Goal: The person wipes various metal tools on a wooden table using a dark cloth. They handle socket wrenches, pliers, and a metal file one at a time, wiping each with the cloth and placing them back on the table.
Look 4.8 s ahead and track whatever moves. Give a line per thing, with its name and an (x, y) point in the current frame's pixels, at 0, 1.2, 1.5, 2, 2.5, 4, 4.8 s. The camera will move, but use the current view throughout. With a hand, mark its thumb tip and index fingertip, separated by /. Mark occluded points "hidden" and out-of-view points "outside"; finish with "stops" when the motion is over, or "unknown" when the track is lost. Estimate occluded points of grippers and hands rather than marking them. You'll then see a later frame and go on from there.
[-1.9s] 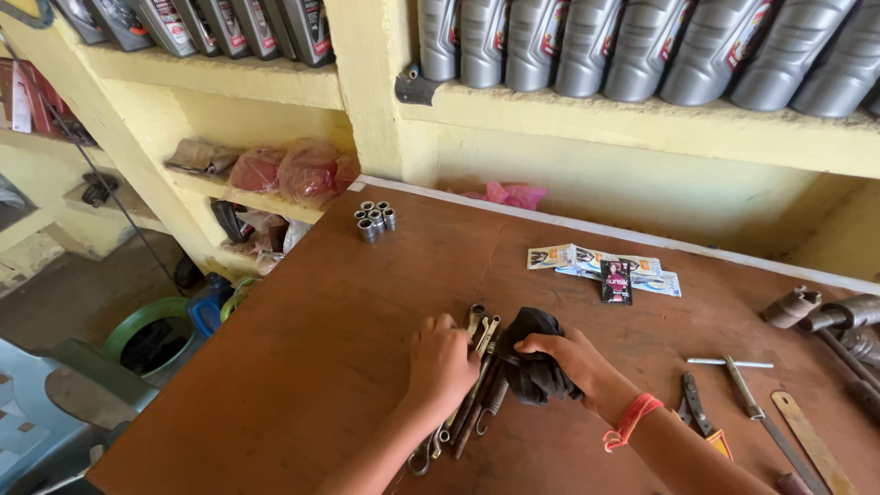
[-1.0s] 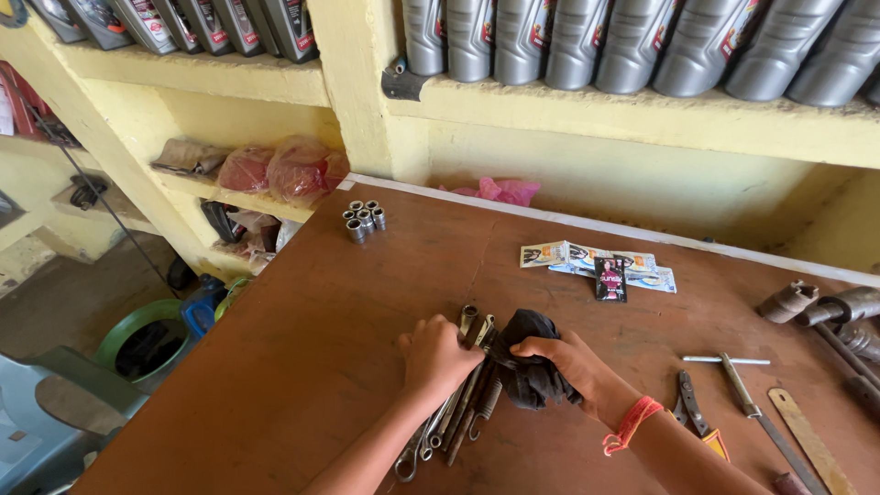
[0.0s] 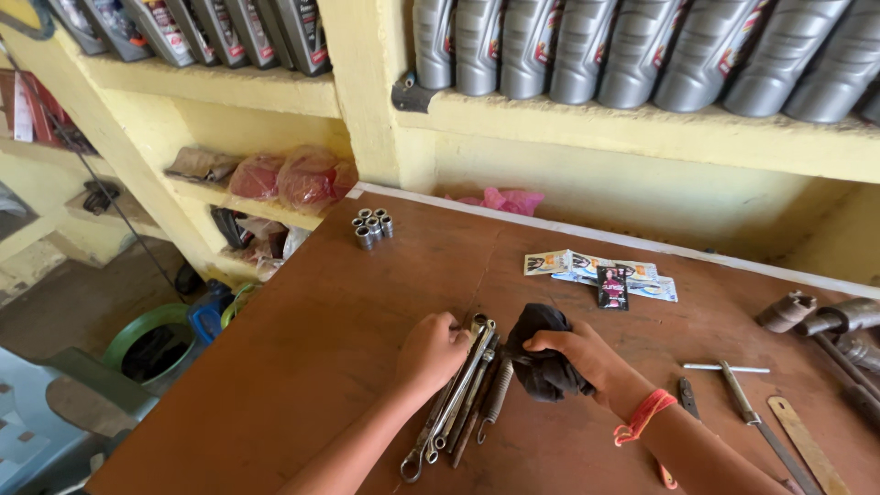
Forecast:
dark cloth: (542, 353) outside outside outside outside (640, 333) (605, 308)
notched metal socket: (785, 311) (785, 311) (785, 311) (752, 311) (765, 325) stops
strip of white sachets: (591, 271) (591, 271) (591, 271) (591, 271) (591, 271) (579, 278) (550, 248)
black and pink sachet: (612, 287) (612, 287) (612, 287) (612, 287) (612, 287) (600, 284) (599, 260)
bunch of steel ring spanners: (451, 396) (501, 356) stops
left hand: (465, 331)/(456, 334) (756, 289)/(731, 262) (770, 303)/(746, 288) (763, 326)/(744, 299) (783, 339)/(764, 316) (565, 294)/(570, 270) (522, 251)/(523, 231)
right hand: (532, 342)/(525, 345) outside outside outside outside (590, 300)/(615, 290) (613, 276)/(600, 272)

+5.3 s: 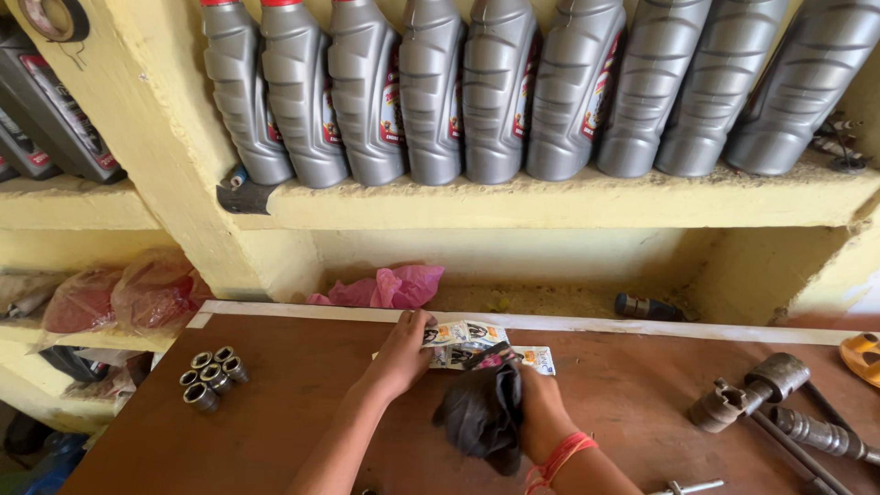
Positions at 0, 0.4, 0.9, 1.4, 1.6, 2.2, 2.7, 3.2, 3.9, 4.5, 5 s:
dark cloth: (481, 412) (458, 410) (495, 424) (725, 383) (840, 399) outside (800, 447) (717, 474) (718, 468) (724, 428) (732, 438)
notched metal socket: (718, 406) (718, 406) (718, 406) (718, 406) (718, 406) (723, 414) (693, 435) (620, 486) (699, 488) (654, 427) (606, 425)
strip of white sachets: (465, 344) (473, 342) (481, 354) (453, 355) stops
black and pink sachet: (488, 357) (491, 359) (473, 367) (493, 367) (500, 367) stops
left hand: (435, 351)/(431, 324) (440, 348)/(435, 324) (466, 380)/(464, 334) (575, 395)/(554, 362) (674, 437)/(638, 390) (755, 419)/(723, 407) (656, 394)/(658, 377) (643, 444)/(621, 385) (676, 480)/(658, 372) (616, 424)/(620, 360) (558, 392)/(629, 386)
right hand: (514, 363)/(494, 370) (499, 367)/(478, 366) (507, 358)/(492, 367) (763, 292)/(734, 324) outside/(853, 337) outside outside/(769, 357) (717, 493)/(630, 419) (694, 371)/(629, 399) (728, 365)/(676, 356) (708, 467)/(700, 369)

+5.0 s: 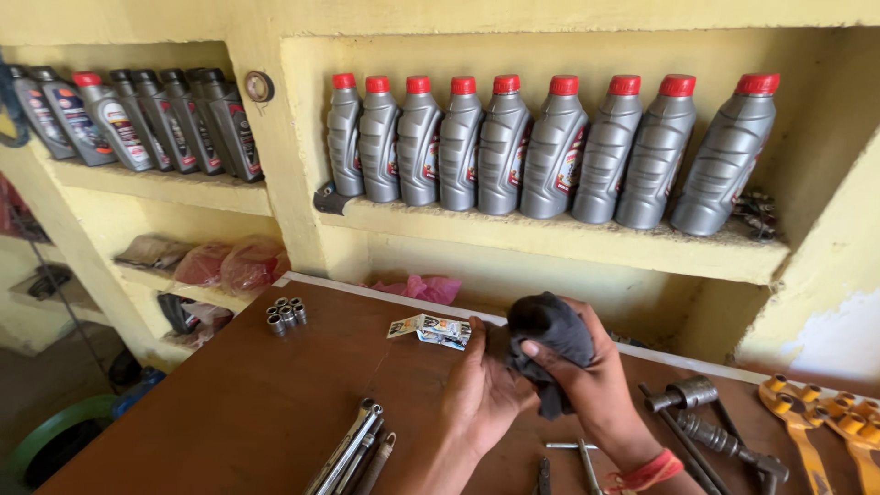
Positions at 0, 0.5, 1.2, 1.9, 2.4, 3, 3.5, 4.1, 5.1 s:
dark cloth: (547, 340) (534, 353) (546, 366) (541, 369) (598, 364) (572, 350) (625, 370) (532, 401) (560, 409)
notched metal socket: (496, 341) hidden hidden (515, 378) (497, 400) (515, 389) (520, 388) (485, 370) (502, 371)
left hand: (473, 317)/(514, 322) (527, 383)/(500, 323) (536, 393)/(497, 309) (526, 396)/(500, 318) (521, 405)/(500, 367) (527, 385)/(522, 373) (533, 384)/(529, 374) (499, 370)/(497, 357) (517, 374)/(510, 369)
right hand: (528, 348)/(542, 306) (516, 363)/(529, 320) (541, 365)/(545, 336) (563, 394)/(538, 350) (603, 355)/(590, 337) (576, 378)/(563, 339) (623, 387)/(616, 358) (546, 406)/(515, 379) (582, 411)/(553, 408)

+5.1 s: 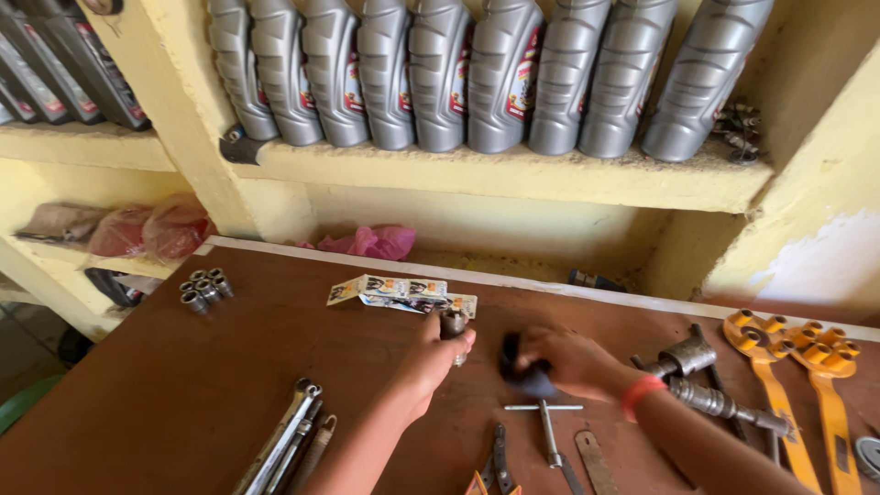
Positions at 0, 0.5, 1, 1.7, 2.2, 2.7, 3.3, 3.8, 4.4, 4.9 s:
dark cloth: (524, 366) (560, 339) (682, 318) (763, 354) (771, 383) (842, 409) (817, 410) (804, 339) (540, 306) (542, 301)
notched metal socket: (454, 334) (503, 328) (542, 312) (551, 309) stops
L-shaped socket wrench with ribbed head: (726, 407) (726, 407) (726, 407) (726, 407) (726, 407) (749, 414) (729, 409) (651, 354) (564, 398) (482, 283)
small steel T-handle wrench: (549, 430) (575, 456) (586, 442) stops
left hand: (471, 336)/(464, 330) (521, 346)/(514, 332) (559, 324)/(548, 303) (607, 318)/(584, 279) (716, 374)/(709, 350) (699, 417)/(699, 393) (696, 416)/(679, 397) (627, 368)/(608, 376) (514, 322)/(490, 332) (456, 249)/(477, 270)
right hand: (548, 366)/(517, 366) (585, 356)/(554, 342) (710, 313)/(678, 295) (789, 365)/(756, 312) (759, 398)/(761, 351) (826, 405)/(843, 361) (802, 398)/(810, 361) (808, 327)/(787, 288) (555, 363)/(508, 241) (482, 315)/(494, 263)

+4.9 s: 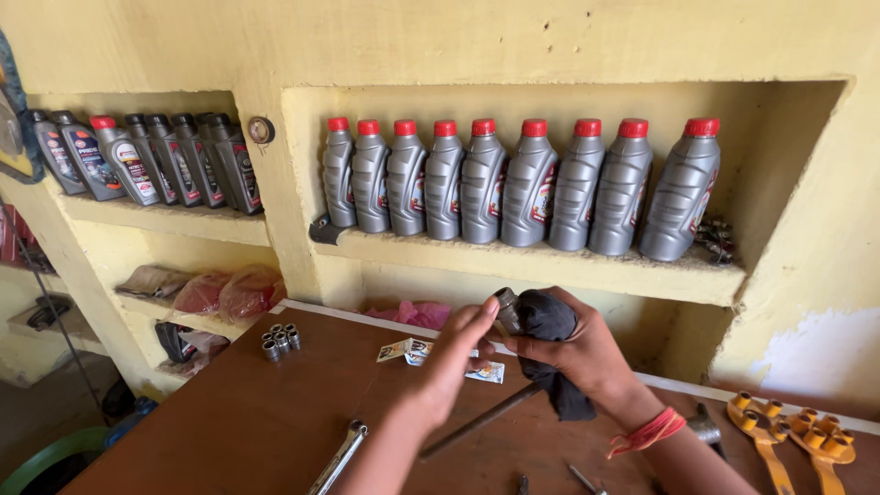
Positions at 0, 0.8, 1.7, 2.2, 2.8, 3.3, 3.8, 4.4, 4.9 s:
dark cloth: (551, 341) (528, 332) (505, 295) (453, 354) (492, 352) (449, 338) (457, 343) (464, 314) (470, 324)
L-shaped socket wrench with ribbed head: (512, 323) (462, 376) (441, 346) (422, 367) (426, 356) (400, 360) (409, 364) (421, 327) (416, 324)
left hand: (495, 301)/(506, 321) (440, 323)/(472, 358) (443, 366)/(447, 349) (437, 384)/(437, 287) (418, 377)/(427, 350) (414, 364)/(425, 358) (418, 373)/(416, 346) (427, 337)/(426, 313) (405, 341)/(418, 325)
right hand: (511, 348)/(519, 315) (508, 297)/(513, 293) (474, 306)/(503, 256) (454, 388)/(443, 342) (480, 333)/(467, 320) (426, 321)/(439, 313) (428, 321)/(428, 310) (437, 285)/(437, 284) (467, 280)/(450, 291)

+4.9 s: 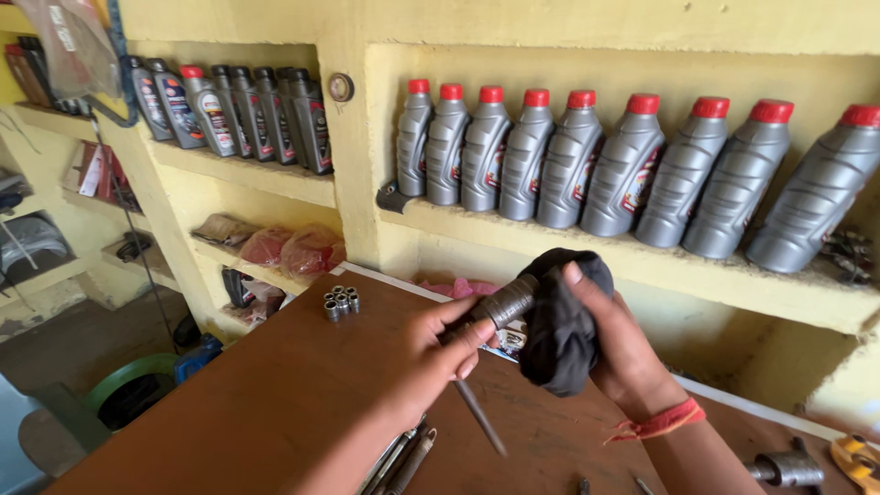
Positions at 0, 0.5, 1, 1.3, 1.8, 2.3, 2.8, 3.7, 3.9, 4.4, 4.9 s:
dark cloth: (564, 320) (557, 312) (497, 346) (495, 351) (544, 349) (516, 362) (540, 356) (510, 327) (510, 337) (578, 384) (689, 405)
L-shaped socket wrench with ribbed head: (495, 311) (487, 312) (465, 286) (460, 291) (459, 310) (467, 301) (532, 385) (474, 304) (476, 312) (513, 328) (609, 362)
left hand: (490, 329)/(502, 313) (475, 319)/(492, 309) (427, 297)/(479, 291) (432, 282)/(484, 286) (431, 270)/(474, 271) (444, 270)/(479, 273) (506, 333)/(484, 321) (466, 287)/(449, 333) (454, 295)/(439, 342) (476, 294)/(465, 334) (543, 313)/(529, 351)
right hand: (568, 271)/(542, 280) (566, 254)/(540, 274) (466, 339)/(466, 300) (467, 331)/(475, 305) (521, 349)/(528, 303) (483, 356)/(494, 320) (517, 336)/(502, 316) (519, 355)/(521, 309) (521, 359)/(521, 317) (548, 398)/(551, 364) (660, 378)/(652, 371)

